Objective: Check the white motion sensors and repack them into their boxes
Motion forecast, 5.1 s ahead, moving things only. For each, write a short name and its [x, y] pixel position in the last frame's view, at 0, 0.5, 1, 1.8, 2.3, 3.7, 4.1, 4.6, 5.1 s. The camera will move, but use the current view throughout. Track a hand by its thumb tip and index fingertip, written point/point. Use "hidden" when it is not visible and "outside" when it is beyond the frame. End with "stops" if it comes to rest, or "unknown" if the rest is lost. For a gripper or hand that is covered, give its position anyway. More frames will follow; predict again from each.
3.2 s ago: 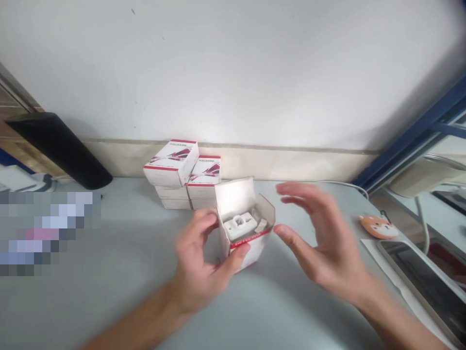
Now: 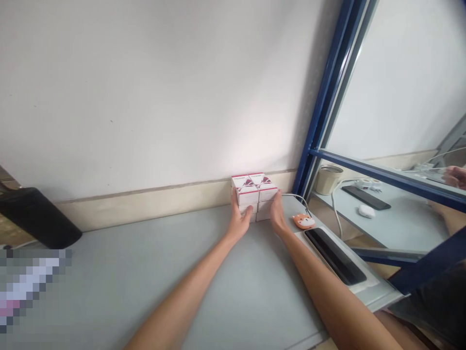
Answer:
white and red sensor box: [246, 191] [246, 190] [246, 190] [207, 202] [202, 240] [185, 252] [187, 249] [183, 243] [186, 242]
white and red sensor box: [249, 211] [249, 211] [250, 210] [240, 204] stops
white plastic mounting bracket: hidden hidden hidden hidden hidden [189, 252] [198, 242] [220, 235] [228, 236]
left hand: [253, 205]/[235, 188] [255, 202]/[235, 187] [253, 199]/[234, 187] [184, 199]/[214, 201] [193, 259]/[184, 228] [198, 264]/[173, 248] [198, 263]/[181, 248] [188, 249]/[173, 258] [188, 250]/[175, 261]
right hand: [279, 191]/[273, 186] [270, 193]/[270, 184] [266, 193]/[268, 186] [243, 202]/[246, 187] [205, 248]/[207, 231] [212, 246]/[200, 243] [204, 245]/[208, 240] [226, 235]/[225, 236] [229, 235]/[226, 237]

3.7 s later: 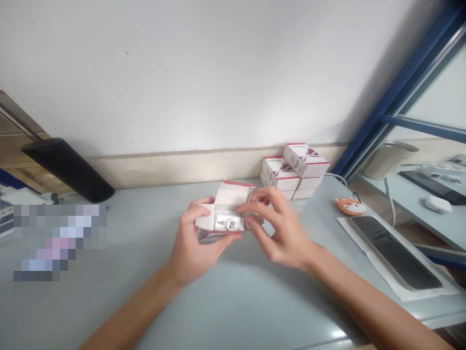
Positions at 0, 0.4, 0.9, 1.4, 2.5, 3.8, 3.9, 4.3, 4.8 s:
white and red sensor box: [222, 222] [223, 219] [215, 211] [219, 211] [220, 214] [232, 221] [234, 221] [227, 202] [173, 216]
white motion sensor: hidden hidden hidden hidden hidden hidden hidden [238, 198] [266, 191]
clear plastic bag: hidden hidden hidden hidden hidden hidden hidden [237, 195] [265, 187]
white plastic mounting bracket: [229, 223] [243, 213] [252, 207] [261, 209] [280, 167] stops
left hand: [233, 235]/[210, 216] [233, 233]/[218, 217] [221, 217]/[206, 225] [220, 218]/[208, 228] [220, 222]/[220, 217] [227, 227]/[235, 222] [229, 227]/[235, 219] [225, 216]/[221, 177] [198, 196]/[191, 175]
right hand: [252, 219]/[239, 214] [247, 218]/[251, 212] [257, 207]/[254, 208] [261, 208]/[257, 209] [249, 219]/[236, 224] [237, 213]/[236, 214] [237, 211]/[237, 213] [259, 190]/[256, 192] [294, 163]/[293, 173]

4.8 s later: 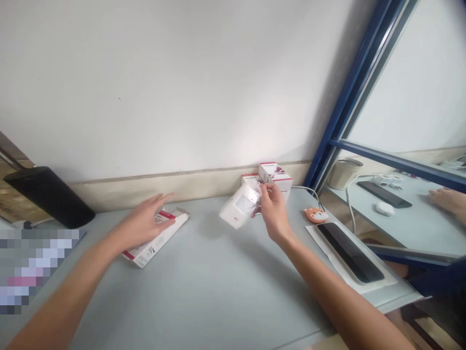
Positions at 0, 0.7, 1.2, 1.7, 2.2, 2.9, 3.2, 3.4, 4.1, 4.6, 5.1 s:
white motion sensor: [240, 207] [213, 239] [209, 246] [212, 251] [216, 257] [214, 258] [213, 259] [209, 256] [204, 247] [192, 234] [199, 243]
clear plastic bag: [242, 203] [269, 179] [228, 206] [228, 206] [228, 206] [228, 206] [228, 206] [228, 206] [228, 206] [232, 203] [243, 207]
left hand: [179, 216]/[174, 196] [207, 235]/[218, 232] [200, 234]/[217, 231] unknown
right hand: [260, 183]/[261, 190] [265, 187]/[269, 184] [225, 216]/[220, 219] [274, 172]/[271, 178] [293, 164]/[290, 169] [294, 164]/[300, 180] [284, 172]/[294, 185] [251, 196]/[258, 208] [227, 218]/[229, 228] [242, 202]/[241, 205] [256, 193]/[250, 194]

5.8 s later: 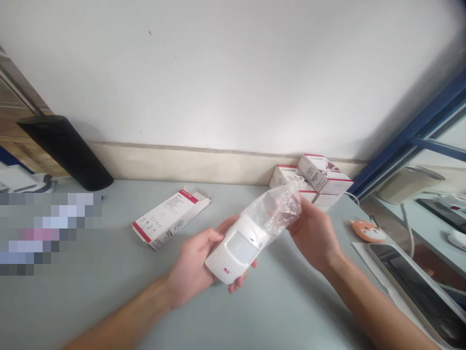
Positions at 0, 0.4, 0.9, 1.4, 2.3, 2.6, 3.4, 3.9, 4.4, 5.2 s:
white and red sensor box: [170, 218] [170, 218] [170, 218] [170, 218] [170, 218] [170, 218] [170, 218] [170, 218] [170, 218] [234, 237]
white motion sensor: [234, 251] [236, 243] [244, 226] [248, 229] [221, 220] [239, 217] [234, 237] [234, 220] [233, 232] [269, 191]
clear plastic bag: [270, 214] [255, 208] [244, 220] [248, 226] [226, 223] [241, 217] [234, 236] [236, 220] [233, 225] [268, 187]
left hand: [227, 233]/[251, 226] [227, 229]/[241, 225] [239, 241]/[240, 213] [246, 248]/[244, 220] [221, 211]/[223, 199] [238, 237]/[221, 192] [224, 214]/[239, 215] [220, 208]/[227, 237] [227, 217]/[232, 232] [244, 247]/[233, 202]
right hand: [292, 194]/[281, 201] [275, 210]/[251, 215] [243, 252]/[240, 227] [246, 252]/[241, 233] [252, 228]/[252, 213] [268, 213]/[268, 211] [264, 222]/[258, 228] [259, 228]/[263, 230] [244, 264]/[236, 221] [269, 231]/[277, 209]

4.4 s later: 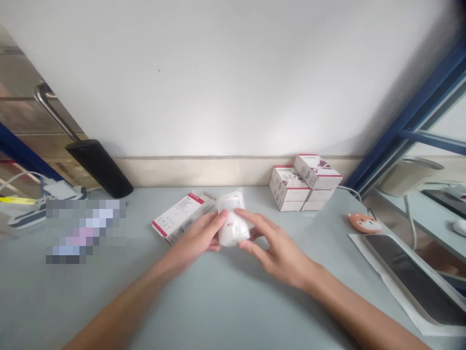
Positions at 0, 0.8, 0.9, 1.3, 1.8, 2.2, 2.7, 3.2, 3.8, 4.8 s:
white and red sensor box: [182, 216] [232, 228] [229, 227] [232, 237] [236, 249] [233, 239] [238, 242] [227, 230] [231, 235] [228, 236]
white motion sensor: [232, 225] [259, 189] [249, 196] [246, 200] [238, 213] [236, 226] [241, 237] [231, 229] [231, 221] hidden
clear plastic bag: [232, 220] [260, 186] [250, 191] [246, 194] [237, 206] [236, 221] [241, 236] [231, 229] [231, 221] hidden
white plastic mounting bracket: [290, 177] [290, 177] [290, 177] [290, 177] [290, 177] [290, 177] [290, 177] [290, 177] [290, 178] [233, 221]
left hand: [226, 212]/[233, 226] [242, 237]/[231, 200] [241, 236]/[225, 199] [246, 242]/[218, 202] [256, 256]/[212, 203] [248, 249]/[213, 208] [244, 254]/[229, 240] [234, 243]/[220, 240] [230, 233]/[218, 230] [235, 239]/[222, 232]
right hand: [241, 250]/[233, 215] [260, 221]/[266, 204] [255, 230]/[259, 216] [260, 225]/[262, 219] [247, 237]/[259, 243] [261, 229]/[258, 213] [266, 231]/[252, 229] [290, 198]/[276, 188] [291, 178]/[291, 176] [261, 221]/[243, 227]

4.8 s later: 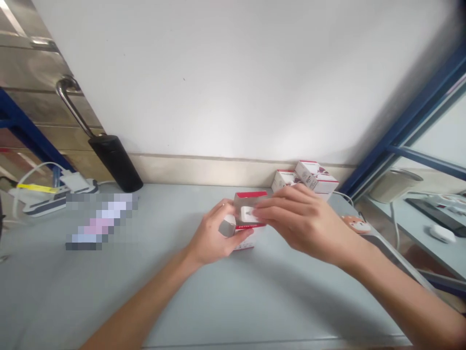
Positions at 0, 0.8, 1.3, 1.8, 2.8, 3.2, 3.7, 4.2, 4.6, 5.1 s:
white and red sensor box: [245, 226] [246, 226] [244, 226] [241, 223] [236, 219] [236, 218] [237, 220] [243, 220] [253, 225] [255, 226]
white plastic mounting bracket: [249, 214] [246, 216] [247, 211] [241, 214] hidden hidden hidden [243, 218] [257, 227] hidden
left hand: [247, 230]/[237, 224] [247, 227]/[236, 214] [247, 224]/[226, 189] [238, 225]/[226, 200] [241, 231]/[226, 202] [240, 230]/[226, 202] [241, 231]/[227, 203] [239, 229]/[239, 202] [245, 236]/[254, 217] [249, 243]/[249, 215]
right hand: [274, 213]/[260, 217] [263, 219]/[250, 219] [264, 215]/[254, 206] [292, 184]/[290, 184] [236, 208]/[234, 215] [237, 220]/[229, 221] [239, 218]/[227, 223] [267, 209]/[260, 200] [267, 224]/[273, 220] [267, 224]/[267, 221]

